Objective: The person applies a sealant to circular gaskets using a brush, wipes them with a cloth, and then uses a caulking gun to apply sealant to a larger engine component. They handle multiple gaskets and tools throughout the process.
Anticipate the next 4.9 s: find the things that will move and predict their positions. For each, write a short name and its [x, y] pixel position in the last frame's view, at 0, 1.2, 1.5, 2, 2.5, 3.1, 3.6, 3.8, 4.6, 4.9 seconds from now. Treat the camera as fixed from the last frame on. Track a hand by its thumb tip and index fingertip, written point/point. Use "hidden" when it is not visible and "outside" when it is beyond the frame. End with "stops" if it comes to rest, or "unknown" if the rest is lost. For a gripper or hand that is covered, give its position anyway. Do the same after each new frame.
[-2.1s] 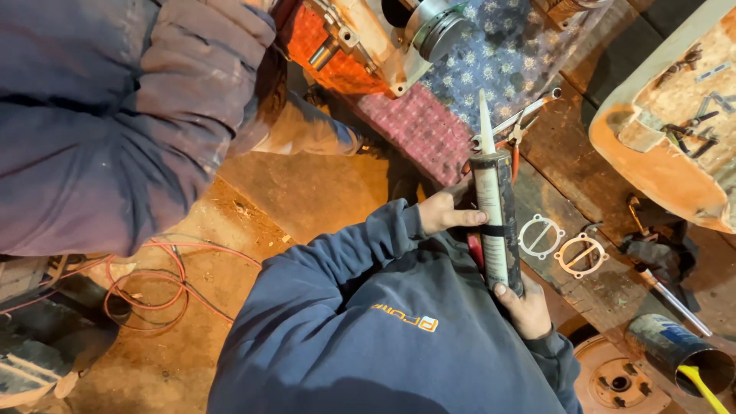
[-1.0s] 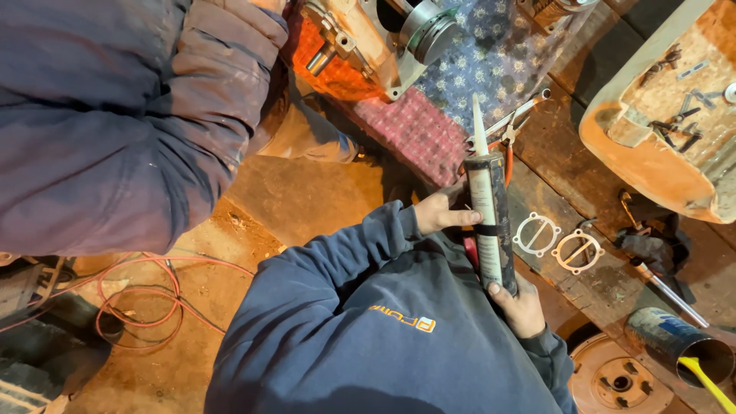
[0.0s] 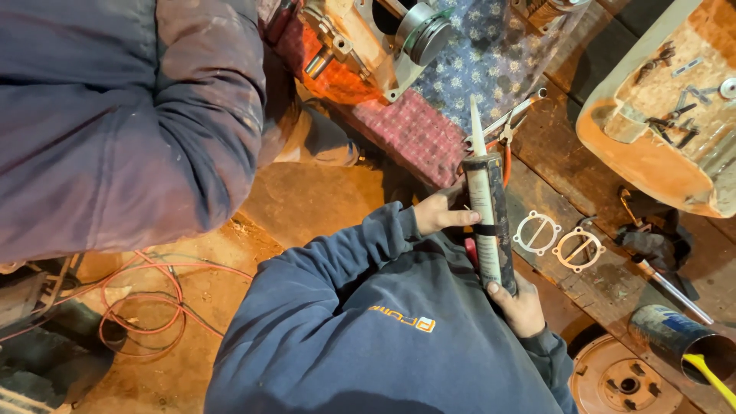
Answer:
caulking gun with sealant tube: [488, 219] [483, 214] [483, 215] [486, 215] [484, 217] [485, 219] [485, 218] [484, 217] [481, 223] [504, 219]
left hand: [477, 219]/[488, 181] [472, 217]/[483, 174] [473, 218]/[483, 176] [476, 217]/[483, 174] [475, 219]/[483, 178] [475, 219]/[484, 179] [476, 219]/[489, 186] [477, 218]/[487, 179] [472, 218]/[479, 173] [395, 206]/[410, 164]

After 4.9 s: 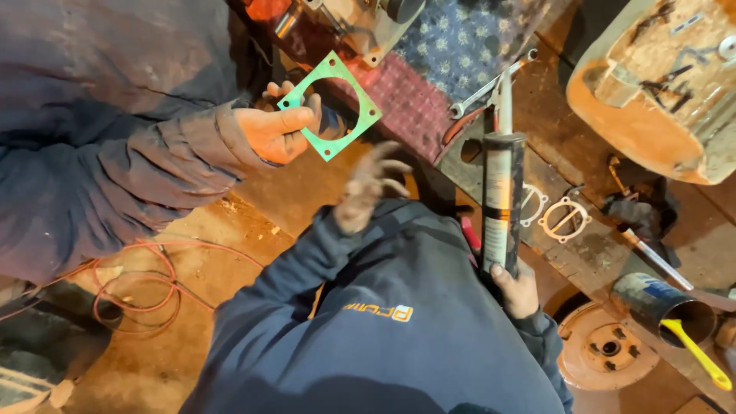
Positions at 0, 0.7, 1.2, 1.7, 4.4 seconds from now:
caulking gun with sealant tube: [500, 201] [504, 213] [544, 253] [546, 269] [594, 264]
green square gasket: [330, 106] [389, 122] [479, 144] [480, 149] hidden
left hand: [384, 191]/[399, 147] [384, 160]/[397, 155] [458, 169]/[459, 174] [459, 165]/[461, 172] [479, 102]/[471, 112]
right hand: [493, 269]/[486, 255] [495, 283]/[491, 266] [512, 320]/[504, 295] [511, 333]/[500, 303] [548, 328]/[527, 298]

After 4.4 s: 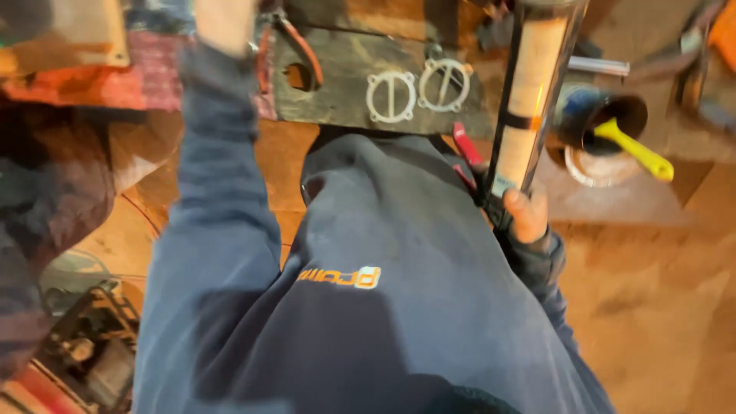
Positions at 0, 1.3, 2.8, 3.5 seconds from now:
caulking gun with sealant tube: [529, 92] outside hidden hidden
yellow-handled brush: [631, 147] [631, 147] [720, 119] [660, 133]
left hand: [291, 8]/[298, 24] [455, 117]/[454, 97] [443, 134]/[452, 111] [453, 142]/[460, 116]
right hand: [514, 193]/[488, 169] outside outside [684, 125]/[695, 121]

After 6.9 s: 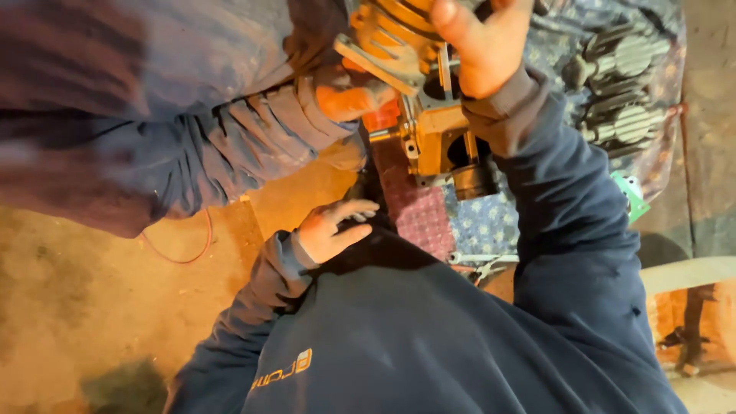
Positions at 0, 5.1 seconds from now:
left hand: [367, 230]/[374, 205] [435, 236]/[436, 216]

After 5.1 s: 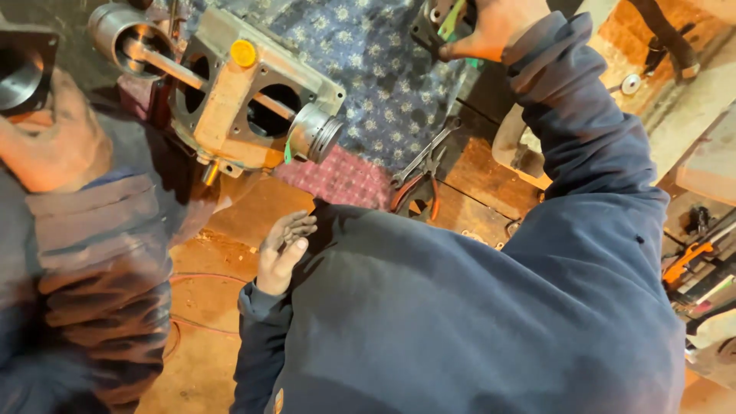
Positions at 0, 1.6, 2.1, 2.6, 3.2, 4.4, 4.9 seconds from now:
round gasket with crossbar: hidden hidden hidden hidden [463, 311] [463, 311] [446, 353]
left hand: [301, 243]/[300, 214] [260, 251]/[263, 230] [252, 250]/[253, 229] [253, 226]/[259, 205] [290, 233]/[303, 226] [406, 394]/[413, 376] [397, 357]/[400, 350]

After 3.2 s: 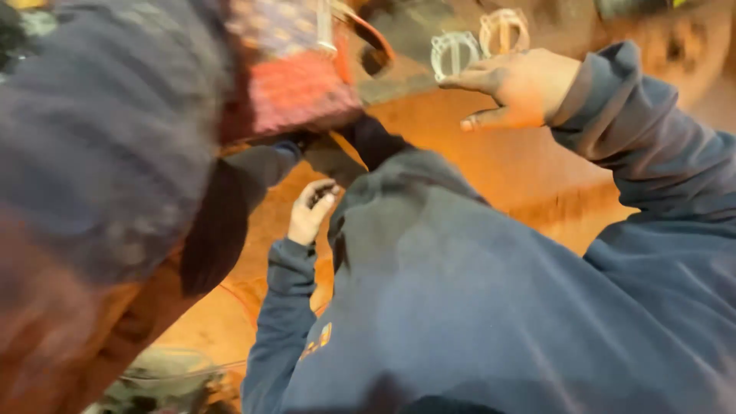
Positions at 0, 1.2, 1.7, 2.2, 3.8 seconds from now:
yellow-handled brush: hidden outside outside hidden [617, 117]
round gasket with crossbar: [455, 55] [455, 55] [503, 97] [540, 130] hidden
left hand: [328, 196]/[330, 182] [537, 162]/[524, 146] [504, 154]/[503, 148] [504, 150]/[502, 151] [483, 147]/[483, 151]
right hand: [466, 128]/[445, 78] [596, 142]/[598, 110] unknown

